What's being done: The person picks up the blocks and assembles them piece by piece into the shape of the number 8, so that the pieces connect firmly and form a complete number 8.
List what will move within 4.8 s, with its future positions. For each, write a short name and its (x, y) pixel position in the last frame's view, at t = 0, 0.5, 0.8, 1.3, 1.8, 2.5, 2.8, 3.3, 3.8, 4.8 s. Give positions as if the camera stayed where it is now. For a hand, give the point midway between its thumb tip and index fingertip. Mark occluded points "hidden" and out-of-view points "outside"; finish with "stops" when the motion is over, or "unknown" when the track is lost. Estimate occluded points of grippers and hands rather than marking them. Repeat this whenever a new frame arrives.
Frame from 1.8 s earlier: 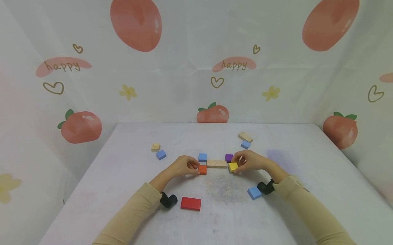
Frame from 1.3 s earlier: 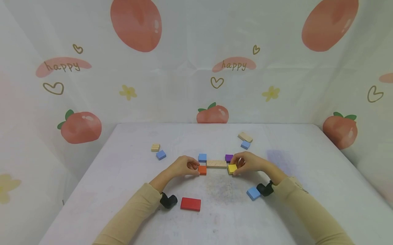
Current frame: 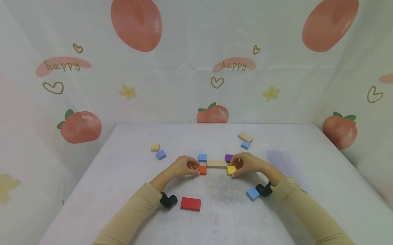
blue square block: (253, 194) (253, 194) (253, 194) (253, 194) (253, 194) (253, 194) (253, 194) (253, 194) (252, 194) (244, 184)
right hand: (231, 173) (231, 173) (231, 173) (231, 174) (233, 172) (241, 174) (244, 180) (248, 191) (251, 195) (244, 187)

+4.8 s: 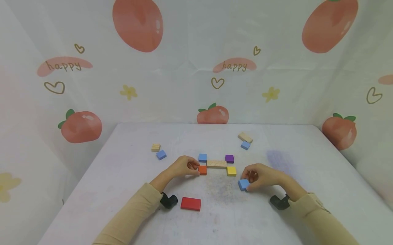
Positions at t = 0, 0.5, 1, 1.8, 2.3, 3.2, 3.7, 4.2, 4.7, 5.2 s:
blue square block: (244, 184) (239, 181) (235, 181) stops
left hand: (197, 172) (197, 172) (197, 172) (197, 171) (197, 171) (198, 172) (197, 171) (188, 164) (166, 155) (156, 155)
right hand: (244, 187) (239, 183) (236, 184) stops

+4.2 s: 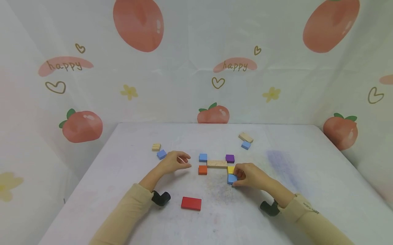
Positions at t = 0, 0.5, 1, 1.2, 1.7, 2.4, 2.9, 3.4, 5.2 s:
blue square block: (161, 154) (161, 154) (161, 154) (162, 154) (162, 155) (165, 156) (174, 159) (183, 164) (204, 180)
left hand: (188, 164) (167, 155) (157, 155) (157, 156) (157, 157) (159, 159) (168, 162) (178, 167) (200, 184)

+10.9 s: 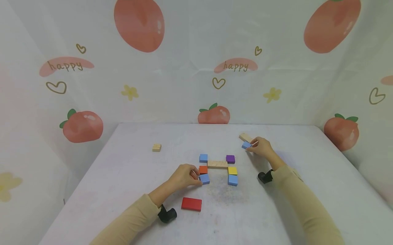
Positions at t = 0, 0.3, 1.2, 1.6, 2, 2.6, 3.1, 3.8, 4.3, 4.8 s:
blue square block: (246, 146) (246, 145) (245, 147) (242, 147) (239, 147) (234, 148) (232, 150) stops
right hand: (249, 147) (248, 148) (247, 149) (244, 149) (241, 148) (236, 149) (234, 151) (232, 152) stops

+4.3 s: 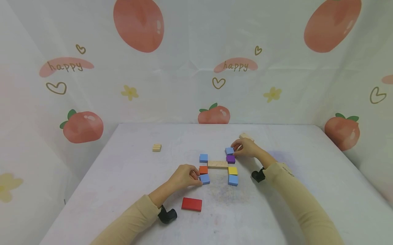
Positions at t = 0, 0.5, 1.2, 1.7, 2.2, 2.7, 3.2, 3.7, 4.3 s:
right hand: (231, 152) (231, 152) (231, 152) (231, 152) (233, 152) (234, 160) (234, 160) (234, 160) (233, 157)

